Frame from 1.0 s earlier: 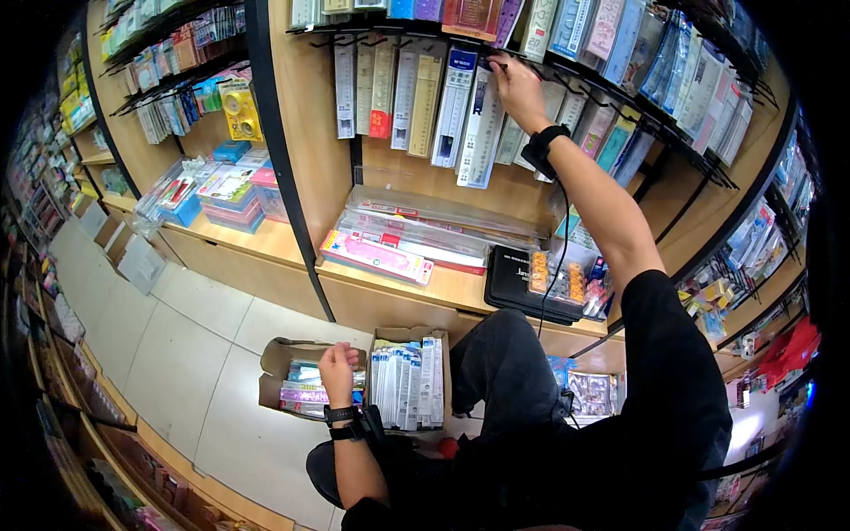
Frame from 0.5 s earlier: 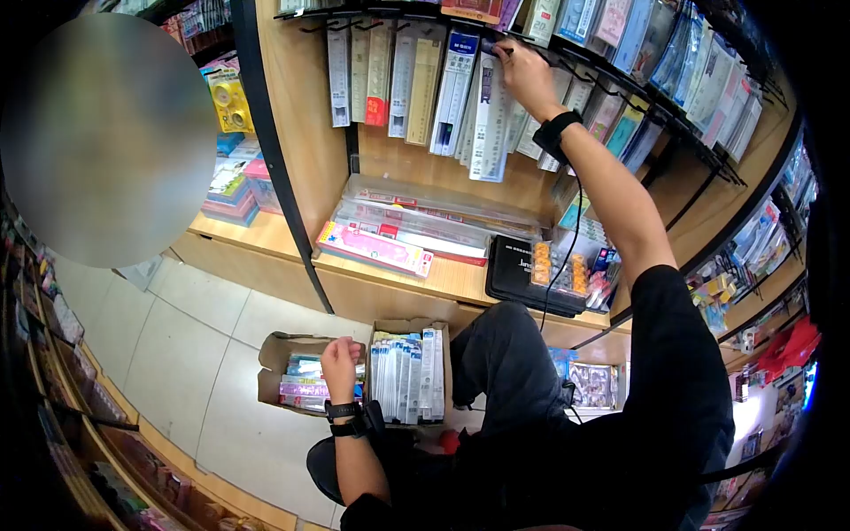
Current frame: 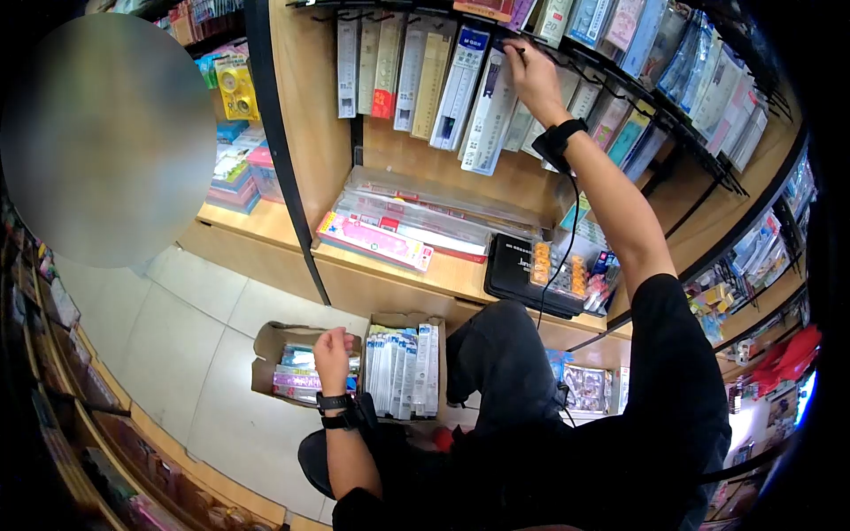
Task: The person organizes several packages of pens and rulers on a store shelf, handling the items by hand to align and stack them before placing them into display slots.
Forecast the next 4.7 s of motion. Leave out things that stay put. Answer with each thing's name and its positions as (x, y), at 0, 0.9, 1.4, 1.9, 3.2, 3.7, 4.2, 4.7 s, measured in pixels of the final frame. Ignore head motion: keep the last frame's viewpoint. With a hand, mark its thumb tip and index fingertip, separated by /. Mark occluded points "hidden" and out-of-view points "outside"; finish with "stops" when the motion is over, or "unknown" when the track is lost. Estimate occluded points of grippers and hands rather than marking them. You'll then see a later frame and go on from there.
clear ruler pack with blue header: hidden hidden hidden (384, 366) (334, 374) (338, 374) (347, 372) (350, 371)
left hand: (337, 325)/(345, 327) (334, 345)/(330, 341) (410, 375)/(400, 375) (383, 351)/(392, 346) (321, 351)/(337, 345) (325, 351)/(338, 345) (332, 350)/(346, 346) (334, 350)/(348, 346)
right hand: (507, 47)/(509, 39) (422, 380)/(421, 373) (416, 366)/(429, 360) (403, 369)/(403, 364) (408, 364)/(411, 362) (416, 379)/(421, 380) (389, 375)/(410, 372) (377, 373)/(399, 368)

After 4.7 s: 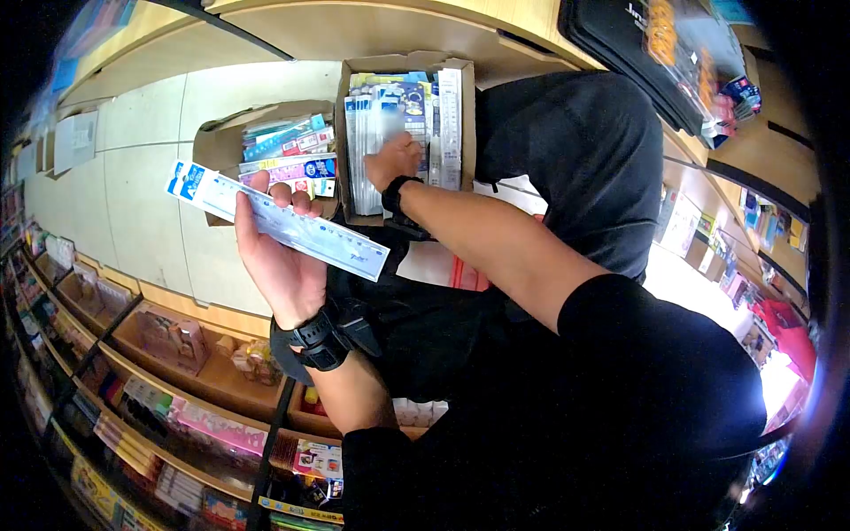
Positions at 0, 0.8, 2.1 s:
clear ruler pack with blue header: (279, 220) (257, 232) hidden
stack of blue-and-white ruler packs: (361, 150) (356, 134) (266, 275)
left hand: (239, 192)/(266, 171) (215, 211)/(238, 186) (223, 239)/(245, 222)
right hand: (365, 152)/(399, 139) (360, 151)/(376, 137) (313, 197)/(292, 140)

